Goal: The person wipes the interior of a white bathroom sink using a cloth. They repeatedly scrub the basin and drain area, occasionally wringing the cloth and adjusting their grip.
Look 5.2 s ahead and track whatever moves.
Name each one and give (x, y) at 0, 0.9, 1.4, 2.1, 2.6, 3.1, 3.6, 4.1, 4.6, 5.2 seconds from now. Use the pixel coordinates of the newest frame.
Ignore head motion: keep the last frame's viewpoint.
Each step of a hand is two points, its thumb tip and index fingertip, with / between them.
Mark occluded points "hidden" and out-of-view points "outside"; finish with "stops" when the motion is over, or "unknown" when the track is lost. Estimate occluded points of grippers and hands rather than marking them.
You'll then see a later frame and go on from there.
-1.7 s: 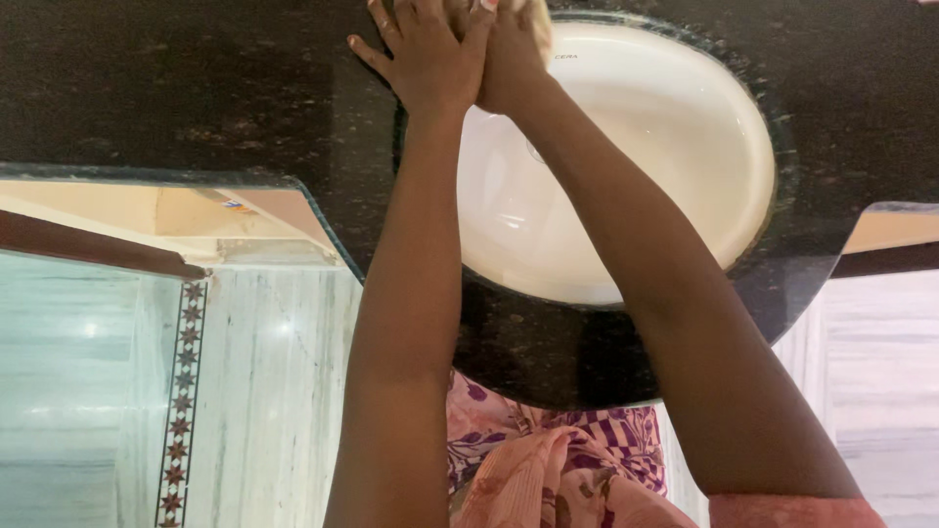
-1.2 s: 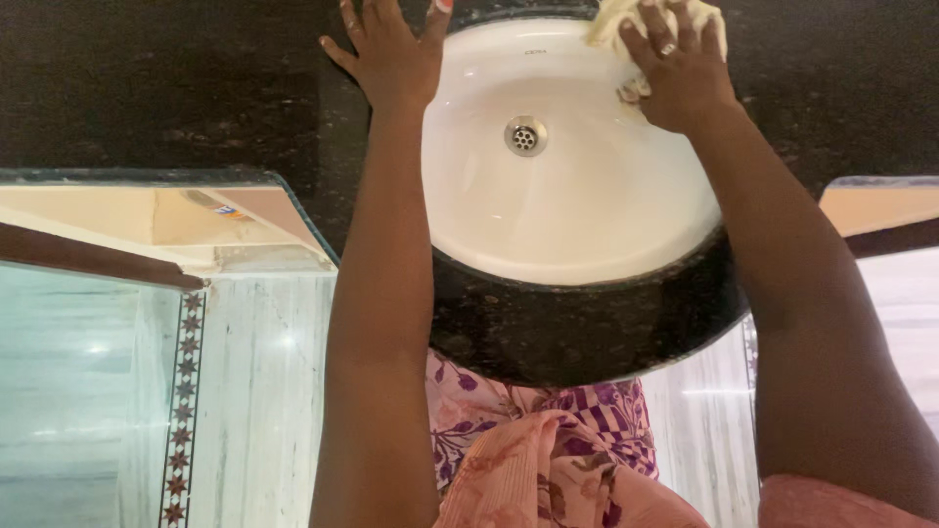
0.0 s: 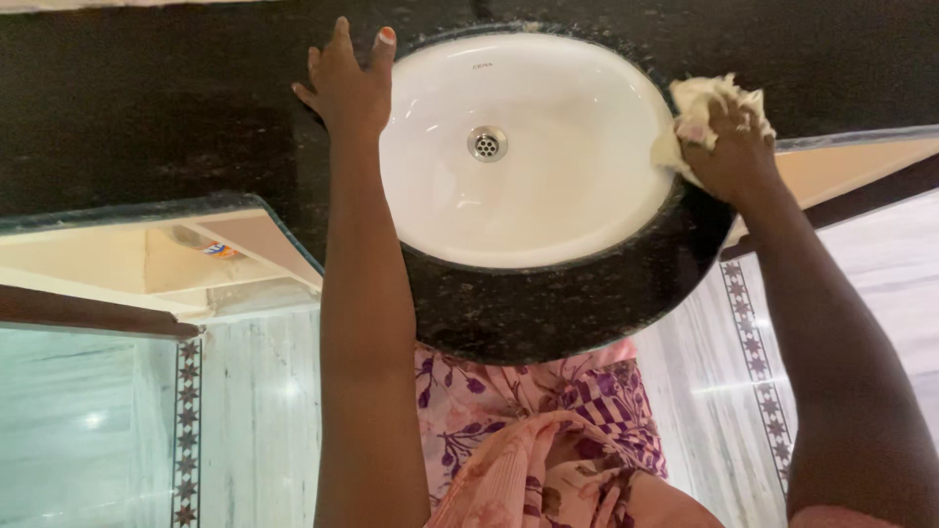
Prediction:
pale yellow cleaning cloth: (709, 120) (498, 42) (693, 141) (637, 199) (476, 73) (538, 147) (451, 186) (439, 260) (499, 160) (508, 159)
left hand: (389, 43)/(341, 23) (400, 53)/(342, 32) (401, 47)/(350, 23) (423, 74)/(374, 48) (441, 75)/(390, 39) unknown
right hand: (679, 142)/(711, 101) (497, 94)/(484, 23) (651, 187)/(682, 139) (623, 226)/(624, 180) (462, 125)/(468, 68) (524, 197)/(522, 152) (462, 219)/(442, 195) (465, 274)/(431, 243) (492, 187)/(516, 160) (512, 185)/(519, 151)

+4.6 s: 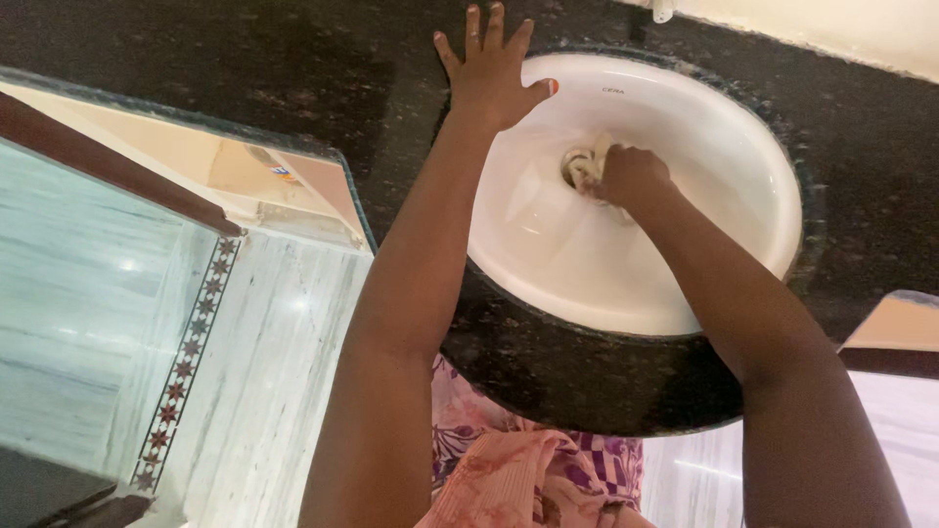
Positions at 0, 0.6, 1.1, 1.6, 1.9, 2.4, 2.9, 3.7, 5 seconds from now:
pale yellow cleaning cloth: (593, 170) (602, 171) (516, 241) (539, 227) (599, 265) (636, 214) (673, 163) (607, 185) (702, 261)
left hand: (548, 88)/(524, 23) (554, 93)/(529, 26) (555, 89)/(529, 28) (559, 90)/(532, 30) (567, 91)/(539, 32) (597, 75)/(554, 7) (579, 91)/(554, 29) (552, 105)/(534, 33) (584, 100)/(562, 32)
right hand: (575, 196)/(610, 176) (595, 200)/(617, 165) (522, 252)/(521, 220) (548, 234)/(558, 221) (630, 286)/(618, 257) (568, 137)/(549, 116) (672, 199)/(674, 174) (634, 208)/(627, 156) (713, 263)/(706, 255)

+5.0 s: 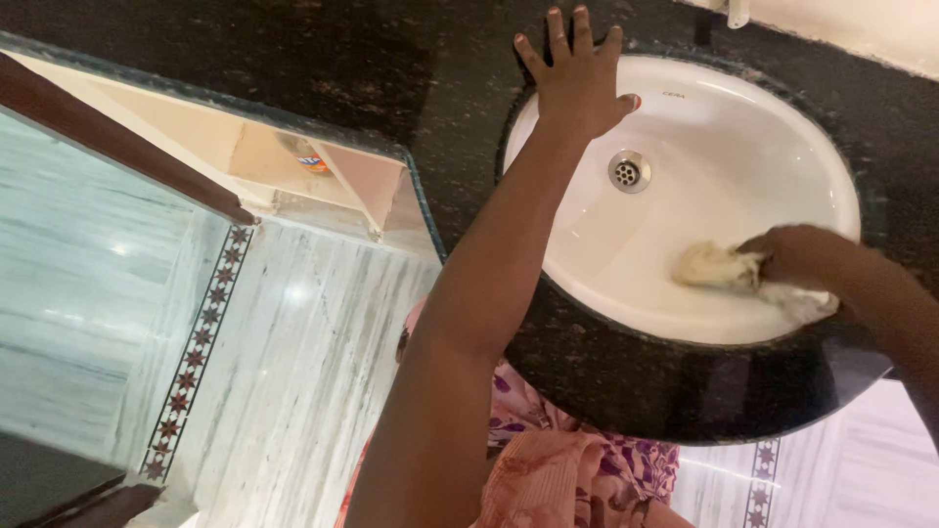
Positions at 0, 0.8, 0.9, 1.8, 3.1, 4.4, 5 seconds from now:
pale yellow cleaning cloth: (734, 273) (632, 178) (645, 174) (617, 232) (629, 254) (627, 172) (692, 66)
left hand: (631, 102)/(613, 30) (612, 100)/(601, 31) (611, 99)/(601, 29) (614, 101)/(602, 25) (615, 98)/(596, 30) (620, 102)/(608, 32) (653, 75)/(614, 5)
right hand: (747, 276)/(737, 267) (642, 213)/(620, 190) (662, 205)/(651, 186) (617, 258)/(627, 247) (619, 260)/(614, 232) (652, 195)/(643, 163) (638, 118)/(632, 94)

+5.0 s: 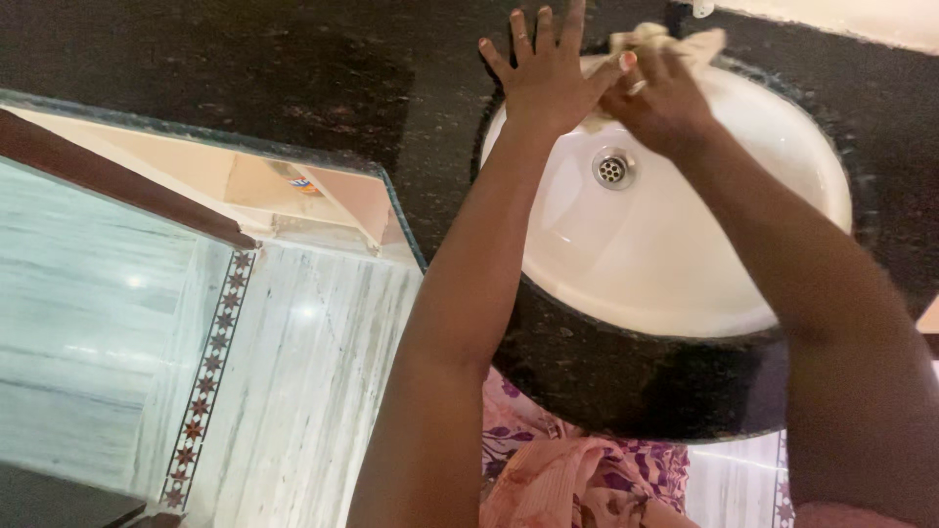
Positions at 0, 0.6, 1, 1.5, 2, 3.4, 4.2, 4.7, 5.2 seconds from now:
pale yellow cleaning cloth: (660, 56) (805, 200) (640, 301) (651, 164) (539, 211) (537, 246) (557, 205) (537, 256) (667, 197)
left hand: (619, 69)/(575, 4) (619, 72)/(580, 5) (620, 72)/(581, 9) (603, 91)/(576, 24) (608, 103)/(598, 36) (615, 104)/(596, 38) (608, 109)/(588, 44) (607, 104)/(585, 41) (603, 103)/(581, 39)
right hand: (612, 112)/(604, 89) (813, 229)/(806, 196) (664, 328)/(646, 286) (662, 176)/(667, 159) (573, 234)/(541, 210) (571, 262)/(544, 231) (594, 222)/(576, 201) (570, 269)/(560, 248) (662, 206)/(657, 186)

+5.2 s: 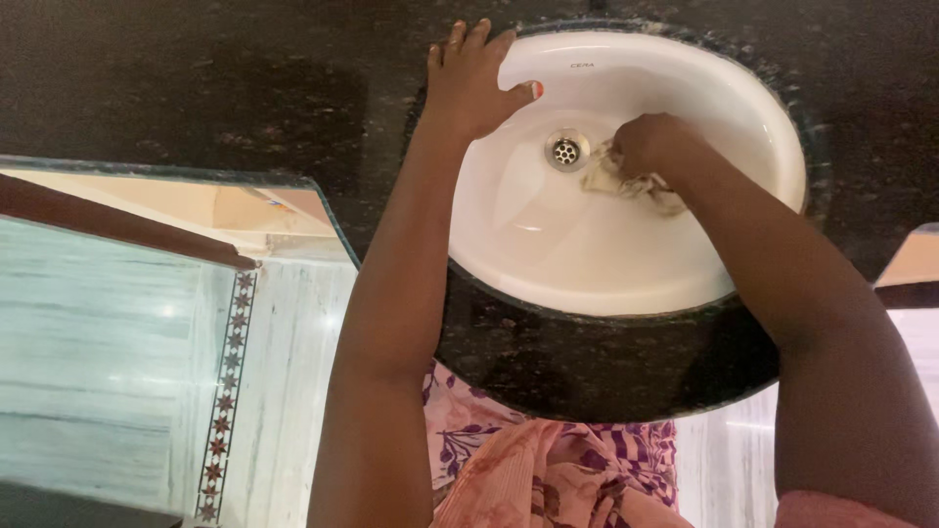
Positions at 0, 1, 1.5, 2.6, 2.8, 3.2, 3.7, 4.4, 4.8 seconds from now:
pale yellow cleaning cloth: (625, 176) (575, 269) (687, 49) (500, 244) (582, 148) (587, 273) (527, 143) (500, 134) (763, 83)
left hand: (534, 93)/(505, 33) (537, 81)/(508, 24) (567, 64)/(523, 10) (556, 74)/(515, 19) (553, 88)/(518, 23) (558, 93)/(516, 20) (539, 30)/outside (538, 6)/outside (552, 24)/outside
right hand: (619, 186)/(615, 166) (568, 261)/(559, 252) (665, 105)/(630, 92) (513, 243)/(478, 218) (592, 159)/(576, 139) (572, 275)/(561, 251) (546, 148)/(526, 132) (518, 119)/(486, 122) (779, 107)/(763, 77)

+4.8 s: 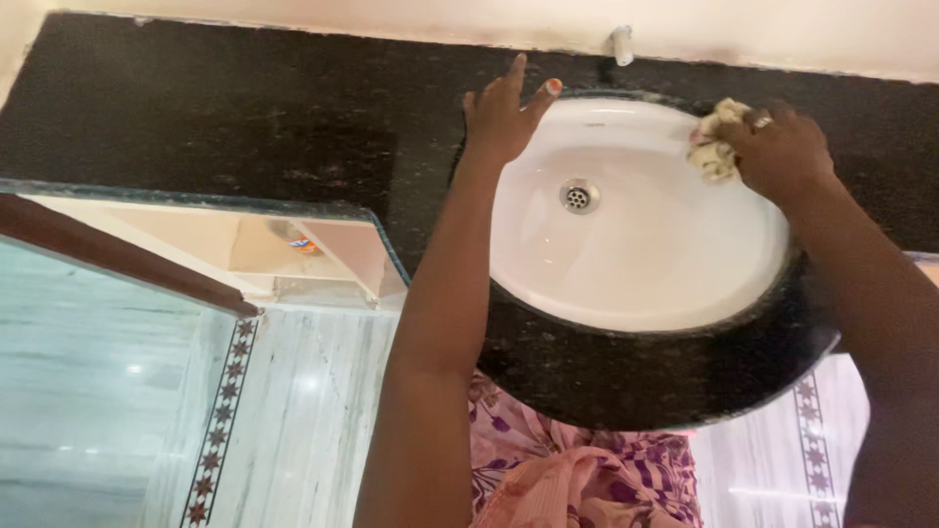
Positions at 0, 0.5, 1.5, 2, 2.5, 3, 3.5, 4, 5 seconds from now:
pale yellow cleaning cloth: (722, 141) (616, 296) (454, 207) (425, 70) (464, 188) (603, 324) (516, 296) (458, 71) (644, 276)
left hand: (557, 91)/(518, 57) (600, 135)/(564, 89) (501, 239)/(438, 182) (449, 82)/(394, 41) (494, 209)/(435, 169) (640, 389)/(576, 308) (540, 340)/(466, 270) (523, 79)/(457, 52) (520, 119)/(472, 82)
right hand: (736, 158)/(721, 136) (617, 321)/(620, 281) (460, 266)/(433, 212) (420, 124)/(410, 77) (460, 230)/(435, 196) (601, 384)/(580, 330) (497, 365)/(478, 297) (453, 108)/(453, 64) (614, 297)/(629, 262)

